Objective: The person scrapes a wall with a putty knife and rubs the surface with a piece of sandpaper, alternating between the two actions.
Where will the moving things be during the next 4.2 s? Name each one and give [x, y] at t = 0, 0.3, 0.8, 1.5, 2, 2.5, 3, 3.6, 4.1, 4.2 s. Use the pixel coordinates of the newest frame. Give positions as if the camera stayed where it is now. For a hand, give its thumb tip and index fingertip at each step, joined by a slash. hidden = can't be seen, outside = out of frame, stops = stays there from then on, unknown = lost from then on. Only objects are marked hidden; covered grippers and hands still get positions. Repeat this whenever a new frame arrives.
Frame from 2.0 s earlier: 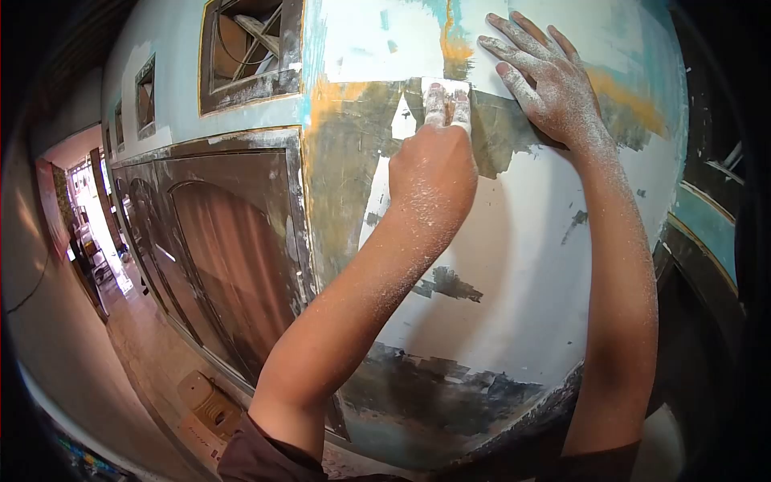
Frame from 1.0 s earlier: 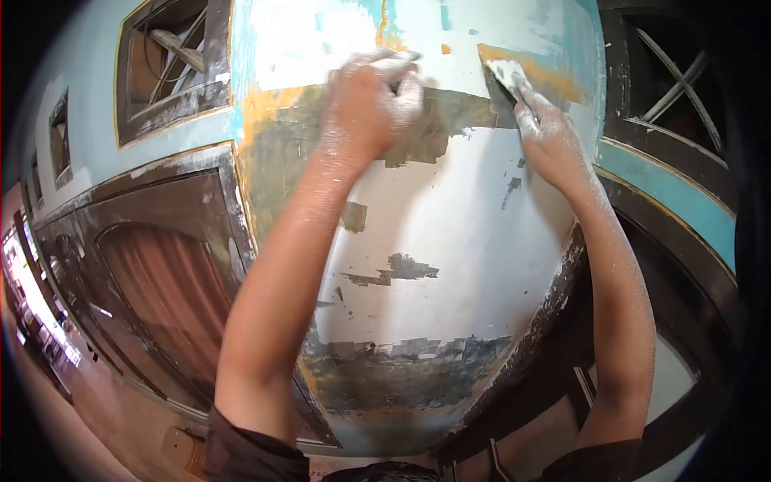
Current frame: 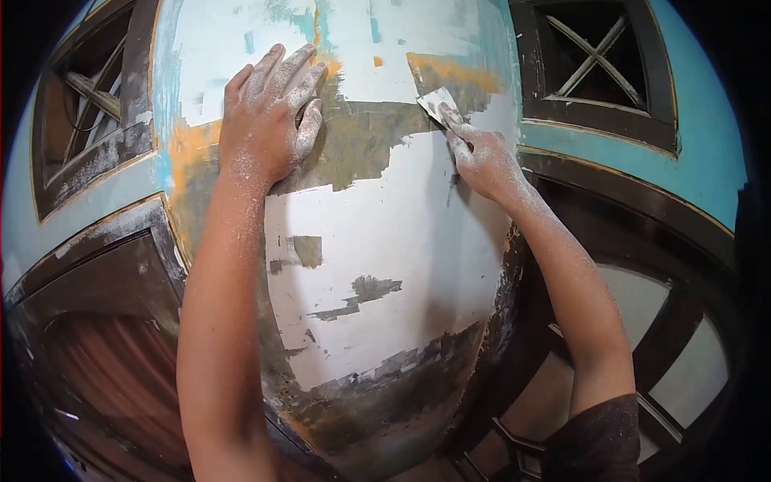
metal putty knife: [447, 116] [446, 112] [442, 105] [437, 90] [435, 85] [430, 80] [433, 91] [443, 119] [430, 94] [430, 92]
right hand: [455, 138]/[445, 126] [459, 138]/[447, 127] [453, 128]/[446, 118] [444, 113]/[441, 102] [440, 104]/[436, 88] [431, 98]/[425, 90] [436, 108]/[430, 106] [443, 137]/[440, 115] [433, 111]/[426, 87] [433, 111]/[427, 88]

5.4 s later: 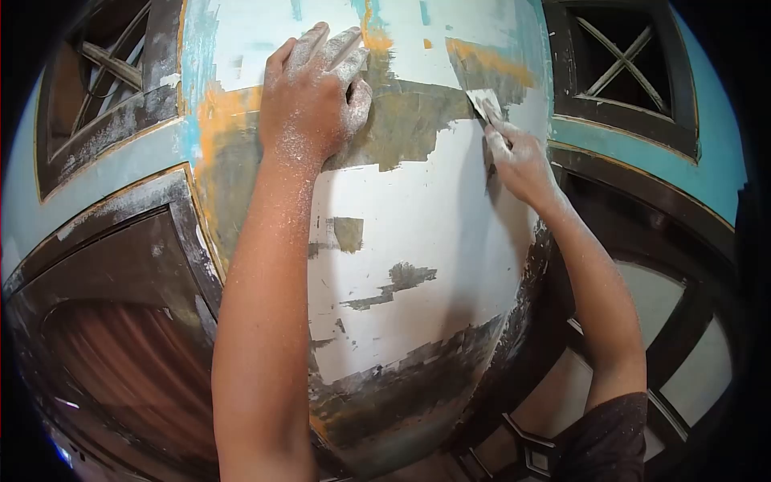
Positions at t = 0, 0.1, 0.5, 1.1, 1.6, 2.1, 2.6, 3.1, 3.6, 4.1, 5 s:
metal putty knife: [492, 116] [491, 119] [482, 102] [473, 83] [466, 68] [483, 99] [482, 104] [471, 83] [464, 68] [469, 77] [476, 94]
right hand: [494, 132]/[486, 113] [493, 137]/[486, 113] [484, 119]/[475, 95] [475, 100]/[470, 82] [466, 84]/[461, 82] [485, 114]/[478, 105] [485, 124]/[476, 97] [471, 101]/[471, 93] [461, 81]/[462, 76] [472, 91]/[466, 86] [479, 112]/[474, 94]

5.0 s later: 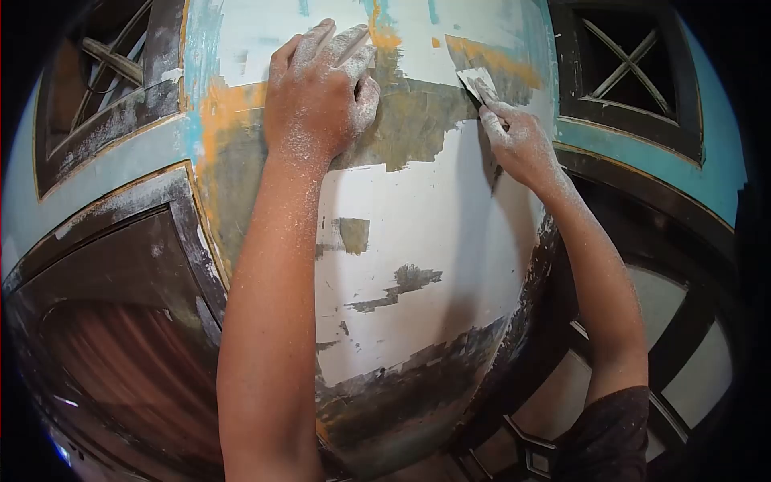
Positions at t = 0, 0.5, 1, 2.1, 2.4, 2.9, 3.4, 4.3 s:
metal putty knife: [484, 94] [470, 71] [464, 61] [479, 87] [472, 76] [464, 67] [488, 107] [470, 80]
right hand: [487, 113]/[481, 94] [475, 86]/[466, 61] [465, 77]/[459, 81] [483, 106]/[475, 91] [476, 97]/[468, 73] [468, 83]/[462, 79] [491, 125]/[481, 104] [472, 98]/[468, 80]

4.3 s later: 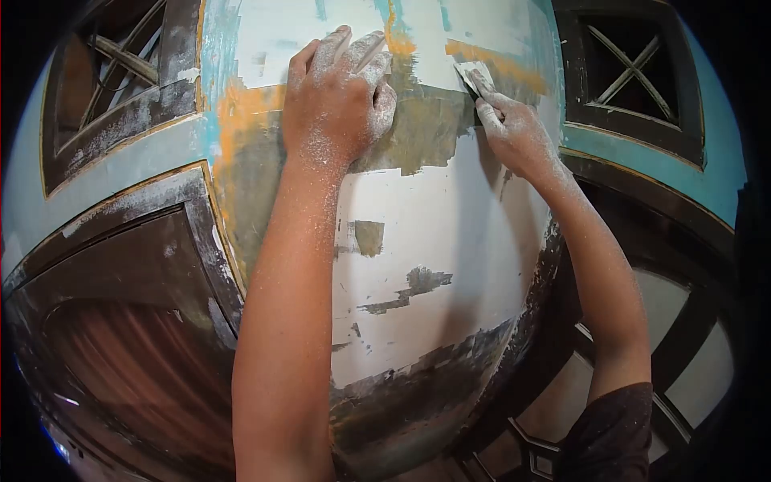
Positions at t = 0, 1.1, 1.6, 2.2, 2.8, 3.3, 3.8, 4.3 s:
metal putty knife: [481, 87] [491, 108] [489, 106] [476, 84] [466, 64] [495, 115] [486, 95] [472, 78]
right hand: [484, 105]/[478, 86] [494, 126]/[482, 104] [491, 125]/[479, 95] [477, 101]/[468, 77] [467, 83]/[459, 87] [498, 135]/[488, 110] [490, 117]/[478, 90] [478, 100]/[469, 78]

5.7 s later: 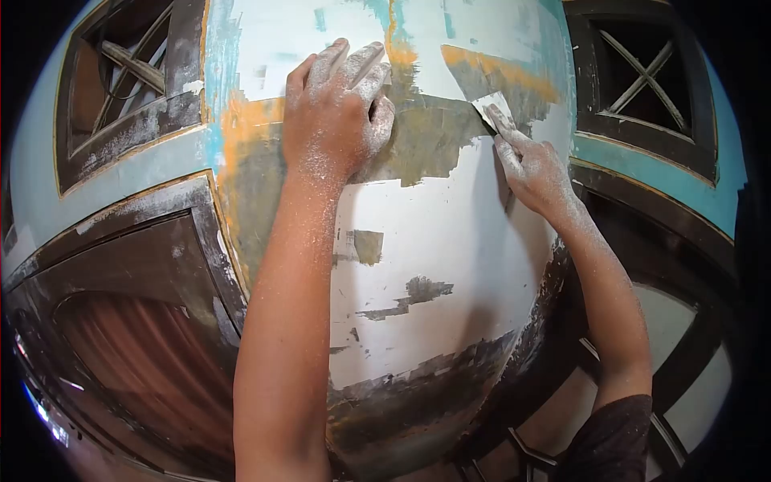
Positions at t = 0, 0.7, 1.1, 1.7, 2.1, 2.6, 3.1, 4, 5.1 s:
metal putty knife: [500, 120] [489, 111] [474, 86] [466, 78] [463, 73] [495, 128] [482, 103] [467, 81] [486, 122]
left hand: [370, 94]/[380, 63] [364, 98]/[381, 64] [361, 100]/[377, 67] [363, 99]/[377, 68] [361, 100]/[378, 67] [362, 100]/[378, 68] [362, 100]/[379, 67] [363, 100]/[378, 67] [312, 93]/[325, 55]
right hand: [501, 144]/[492, 114] [496, 137]/[482, 119] [482, 112]/[470, 95] [470, 100]/[463, 100] [466, 96]/[455, 99] [497, 156]/[485, 127] [487, 129]/[473, 102] [471, 103]/[467, 97] [484, 142]/[476, 119]

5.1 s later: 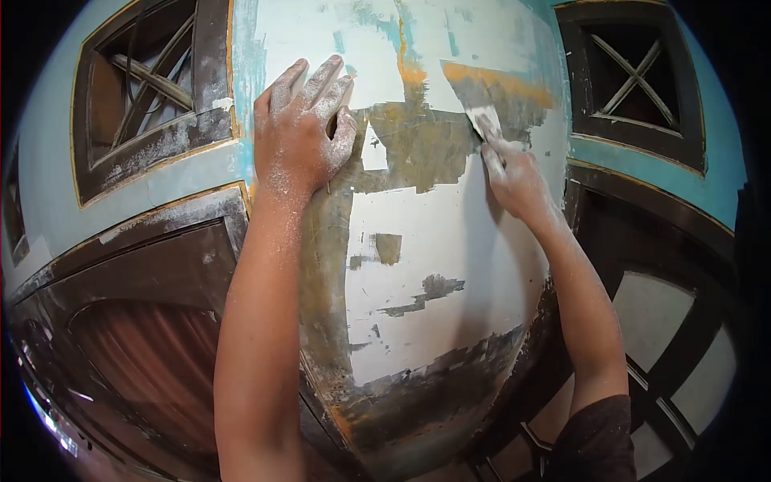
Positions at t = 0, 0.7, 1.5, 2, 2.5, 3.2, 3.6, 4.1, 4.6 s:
metal putty knife: [489, 131] [481, 123] [475, 108] [469, 99] [464, 92] [459, 88] [466, 91] [477, 92] [483, 89]
right hand: [488, 150]/[480, 129] [480, 143]/[471, 117] [477, 128]/[470, 117] [470, 117]/[465, 108] [467, 109]/[458, 106] [457, 104]/[450, 97] [464, 93]/[458, 82] [478, 102]/[473, 88] [482, 96]/[479, 79]

